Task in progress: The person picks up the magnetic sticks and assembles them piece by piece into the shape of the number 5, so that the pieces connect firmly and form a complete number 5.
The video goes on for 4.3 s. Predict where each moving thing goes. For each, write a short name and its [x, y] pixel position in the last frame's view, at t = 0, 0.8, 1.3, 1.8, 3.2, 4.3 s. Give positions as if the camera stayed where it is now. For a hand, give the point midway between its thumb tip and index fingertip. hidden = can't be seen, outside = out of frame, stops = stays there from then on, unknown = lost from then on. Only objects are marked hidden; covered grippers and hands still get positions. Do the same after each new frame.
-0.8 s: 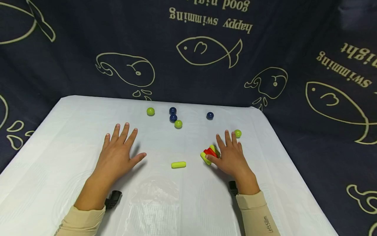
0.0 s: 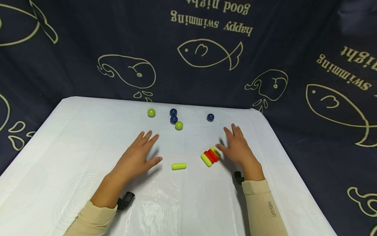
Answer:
lime green magnetic ball: [238, 135] [238, 135] [237, 137] [231, 140] [196, 158] [190, 166]
left hand: [159, 148] [176, 166] stops
right hand: [222, 138] [236, 132] [235, 136] [231, 139] [195, 160] [189, 168]

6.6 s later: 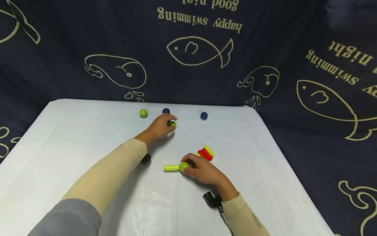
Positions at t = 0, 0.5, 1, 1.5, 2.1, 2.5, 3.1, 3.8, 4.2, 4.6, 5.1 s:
lime green magnetic stick: [171, 168] [171, 168] [171, 168] [170, 168] [170, 166] [170, 166] [170, 166] [169, 166] [169, 163] [168, 162] [167, 160]
lime green magnetic ball: [184, 167] [184, 167] [184, 167] [183, 167] [182, 166] [182, 166] [182, 166] [182, 165] [181, 164] [180, 161] [179, 159]
lime green magnetic ball: [172, 125] [173, 130] [164, 139] [155, 157] [156, 163] [156, 164] [158, 165] [157, 164] [156, 163] [155, 162] [154, 159]
left hand: [176, 123] [176, 129] [167, 139] [157, 158] [159, 164] [160, 164] [160, 165] [160, 165] [159, 164] [157, 162] [156, 159]

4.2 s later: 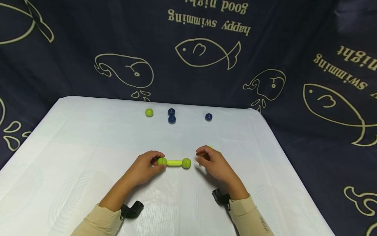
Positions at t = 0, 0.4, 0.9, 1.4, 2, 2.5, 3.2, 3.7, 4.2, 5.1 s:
lime green magnetic ball: [186, 163] [185, 161] [184, 159] stops
lime green magnetic stick: [204, 157] [204, 157] [202, 161] [199, 165] [196, 168] [194, 164] [171, 170] [162, 169] stops
left hand: [164, 163] [163, 161] [161, 158] [161, 157] stops
right hand: [197, 157] [204, 155] [201, 159] [198, 164] [196, 167] [195, 162] [172, 168] [163, 167] stops

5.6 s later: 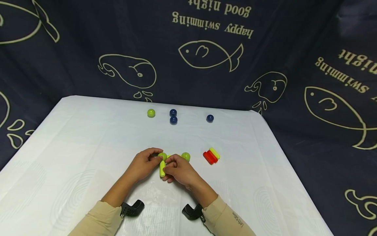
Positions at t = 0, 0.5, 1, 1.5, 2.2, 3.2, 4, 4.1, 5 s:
left hand: [162, 155] [162, 155] [163, 155] [163, 155] [162, 155] [162, 155] [163, 156] [163, 155] [142, 130]
right hand: [164, 167] [164, 168] [164, 167] [164, 168] [187, 151] [184, 158] [181, 160] stops

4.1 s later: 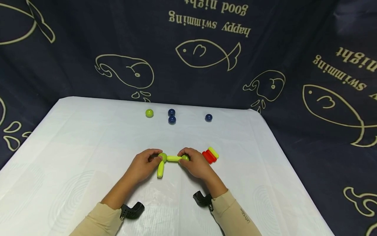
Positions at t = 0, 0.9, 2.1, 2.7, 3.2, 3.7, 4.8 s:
lime green magnetic ball: [149, 113] [149, 113] [149, 113] [149, 113] [150, 112] [154, 116] [155, 137]
left hand: [161, 156] [139, 130] [133, 108] [142, 108] [150, 110] [154, 113] [156, 137]

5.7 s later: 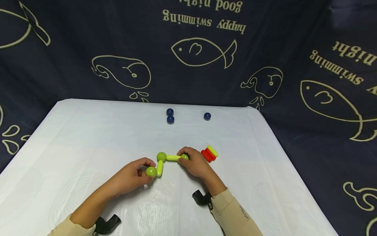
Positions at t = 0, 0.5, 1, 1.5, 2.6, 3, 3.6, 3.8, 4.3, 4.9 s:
lime green magnetic ball: [151, 172] [157, 183] [157, 183] [158, 183] stops
left hand: [154, 175] [157, 186] [159, 186] [159, 185] [164, 181] [164, 183] stops

